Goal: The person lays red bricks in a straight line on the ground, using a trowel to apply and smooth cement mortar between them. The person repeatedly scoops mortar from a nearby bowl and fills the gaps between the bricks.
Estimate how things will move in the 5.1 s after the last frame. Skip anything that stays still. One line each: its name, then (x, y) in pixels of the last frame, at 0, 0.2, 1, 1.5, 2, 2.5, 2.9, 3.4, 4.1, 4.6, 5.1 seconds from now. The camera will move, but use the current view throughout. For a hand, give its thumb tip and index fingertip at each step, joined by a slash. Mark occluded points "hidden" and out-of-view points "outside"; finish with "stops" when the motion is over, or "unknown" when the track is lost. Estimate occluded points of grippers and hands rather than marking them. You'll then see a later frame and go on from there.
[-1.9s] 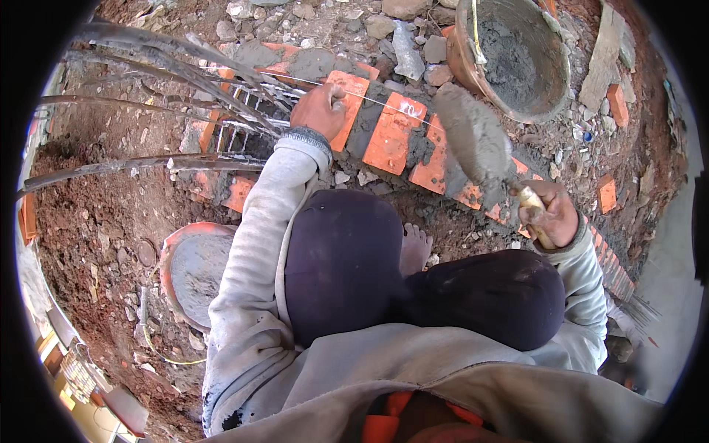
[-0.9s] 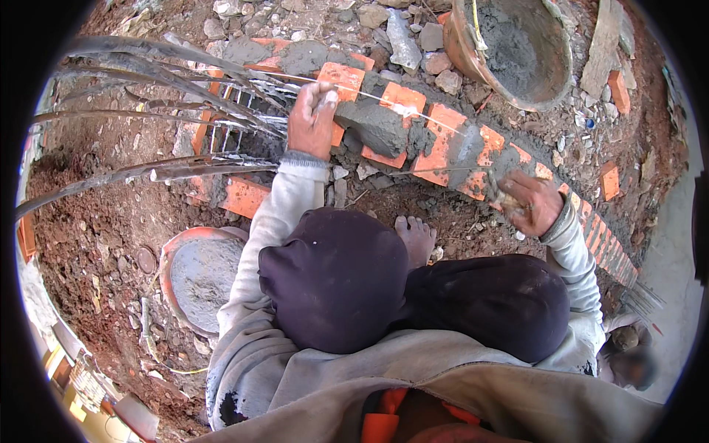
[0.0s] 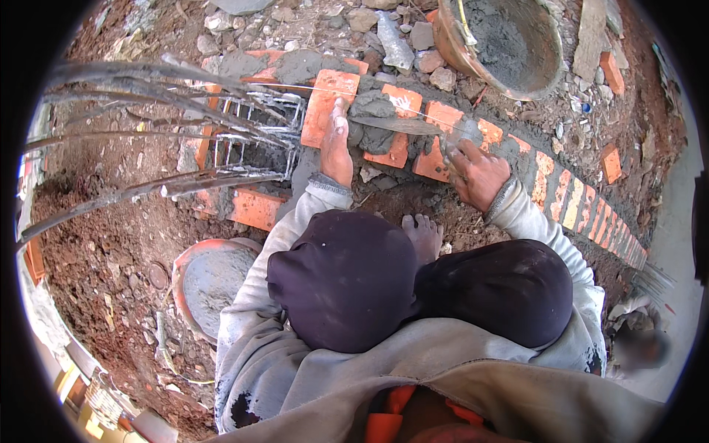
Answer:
steel trowel with wooden handle: (419, 128) (465, 109) (463, 156) (468, 156) (419, 122) (398, 147) (382, 140) (381, 141) (408, 143) (411, 136) (416, 125)
left hand: (334, 122)/(341, 104) (333, 114)/(342, 95) (340, 95)/(344, 91) (344, 71)/(342, 67) (357, 69)/(371, 70) (350, 102)/(354, 84) (341, 93)/(346, 78) (355, 95)/(360, 81) (362, 96)/(358, 82) (352, 101)/(347, 85) (365, 117)/(353, 95)
right hand: (464, 176)/(458, 149) (484, 178)/(489, 149) (474, 222)/(478, 196) (480, 220)/(484, 195) (468, 153)/(460, 131) (431, 165)/(418, 185) (412, 156)/(397, 174) (410, 161)/(381, 166) (431, 164)/(438, 162) (440, 150)/(449, 154) (443, 140)/(454, 141)

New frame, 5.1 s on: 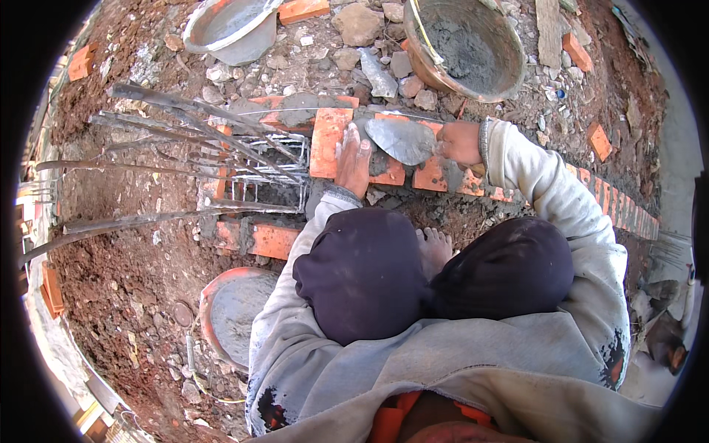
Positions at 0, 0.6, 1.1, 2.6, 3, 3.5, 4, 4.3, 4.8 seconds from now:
steel trowel with wooden handle: (409, 143) (400, 173) (397, 171) (380, 189) (411, 186) (433, 178) (422, 182) (414, 182) (436, 179)
left hand: (365, 143)/(352, 126) (349, 178)/(336, 164) (323, 179)/(342, 177) (309, 180)/(344, 180) (315, 183)/(345, 185) (378, 142)/(381, 137) (399, 102)/(400, 99) (412, 93)/(406, 106) (408, 98)/(405, 104)
right hand: (434, 151)/(444, 151) (430, 183)/(439, 191) (427, 183)/(436, 179) (407, 205)/(407, 220) (433, 208)/(429, 221) (455, 198)/(448, 213) (442, 200)/(439, 215) (436, 202)/(432, 216) (457, 202)/(452, 216)

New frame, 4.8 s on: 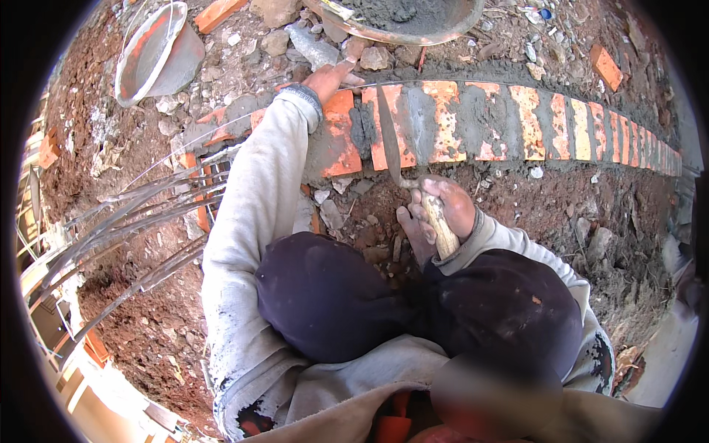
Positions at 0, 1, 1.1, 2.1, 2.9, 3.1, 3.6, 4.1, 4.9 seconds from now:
steel trowel with wooden handle: (393, 158) (372, 154) (365, 168) (364, 161) (366, 159) (367, 161) (368, 161) (371, 164) (365, 170)
left hand: (351, 64)/(355, 69) (355, 56)/(359, 73) (355, 56)/(358, 74) (350, 67)/(332, 74) (345, 70)/(333, 77) (351, 73)/(329, 75) (349, 167)/(335, 93) (340, 172)/(356, 89) (335, 168)/(345, 90)
right hand: (425, 181)/(423, 199) (404, 177)/(402, 194) (402, 191)/(404, 208) (392, 178)/(390, 195) (394, 177)/(393, 193) (395, 182)/(395, 198) (399, 181)/(396, 197) (400, 181)/(396, 198) (390, 186)/(392, 201)

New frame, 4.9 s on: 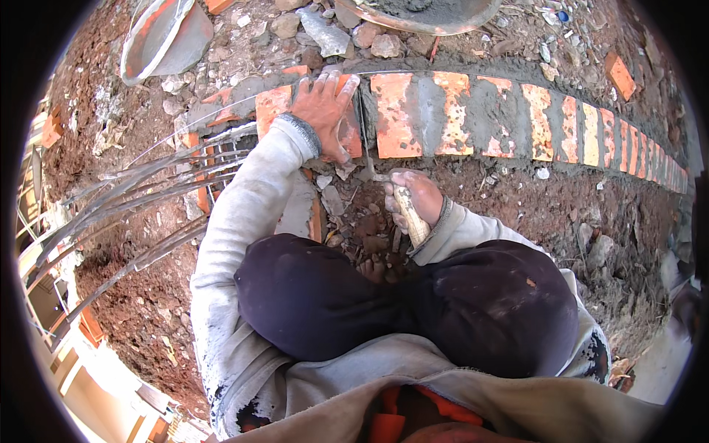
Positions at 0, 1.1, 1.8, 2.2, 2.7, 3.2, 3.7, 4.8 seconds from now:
steel trowel with wooden handle: (369, 158) (378, 146) (342, 144) (358, 147) (356, 99) (351, 147) (451, 42) outside
left hand: (339, 155)/(354, 76) (359, 151)/(352, 98) (316, 159)/(287, 136) (288, 166)/(275, 142) (302, 128)/(284, 106) (292, 144)/(274, 122) (332, 191)/(315, 165) (277, 164)/(302, 160)
right hand: (394, 176)/(394, 192) (410, 163)/(406, 181) (376, 160)/(374, 179) (408, 155)/(403, 137) (387, 108)/(398, 99) (393, 154)/(407, 148) (520, 94)/(529, 80) (503, 34)/(502, 25)

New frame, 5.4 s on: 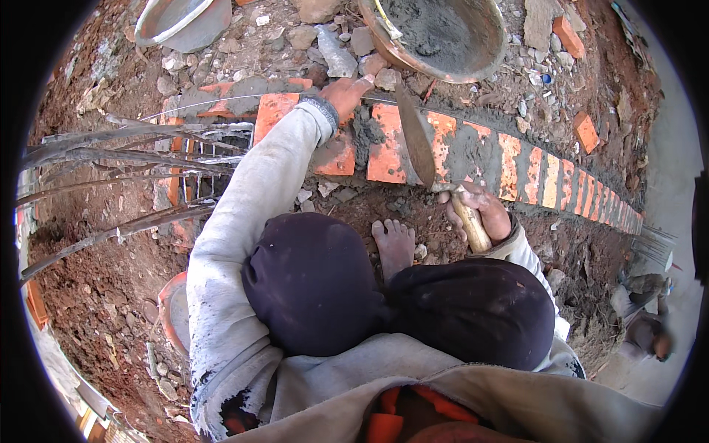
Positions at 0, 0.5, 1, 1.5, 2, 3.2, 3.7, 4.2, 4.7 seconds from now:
steel trowel with wooden handle: (422, 161) (374, 169) (374, 164) (455, 14) (430, 30) (427, 161) (418, 156) (403, 148) (404, 168)
left hand: (364, 84)/(363, 82) (345, 108)/(348, 93) (370, 79)/(366, 94) (369, 111)/(371, 103) (379, 41)/(368, 27) (316, 157)/(363, 168) (311, 158)/(357, 174) (309, 159)/(364, 169) (307, 156)/(359, 158)
right hand: (466, 192)/(445, 200) (414, 191)/(400, 203) (415, 191)/(400, 204) (486, 40)/(485, 32) (464, 55)/(460, 48) (485, 194)/(474, 170) (468, 176)/(460, 164) (464, 166)/(462, 153) (467, 180)/(458, 163)

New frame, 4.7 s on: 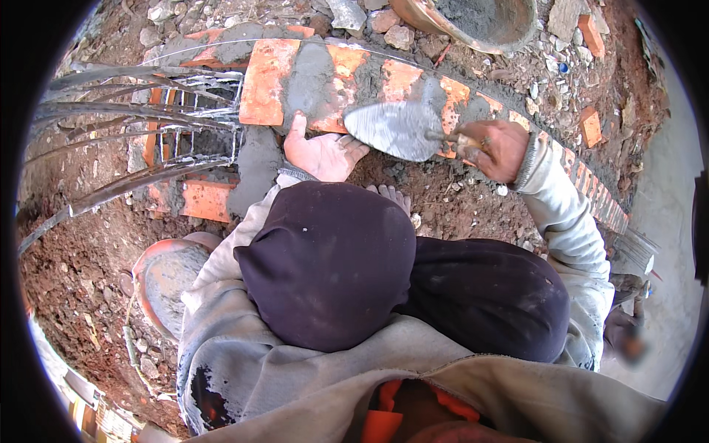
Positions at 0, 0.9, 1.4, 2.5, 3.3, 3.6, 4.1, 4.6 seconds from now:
steel trowel with wooden handle: (408, 132) (428, 136) (419, 117) (422, 137) (406, 154) (435, 127) (408, 108) (425, 111)
left hand: (299, 112)/(357, 117) (295, 112)/(346, 131) (288, 111)/(341, 131) (290, 116)/(339, 135) (281, 123)/(323, 139) (274, 128)/(315, 142) (272, 126)/(311, 142) (278, 126)/(315, 143)
right hand: (476, 153)/(467, 133) (463, 161)/(464, 150) (452, 146)/(460, 150) (466, 186)/(475, 177) (439, 198)/(443, 193) (457, 151)/(455, 171) (428, 143)/(435, 153) (445, 128)/(448, 150)

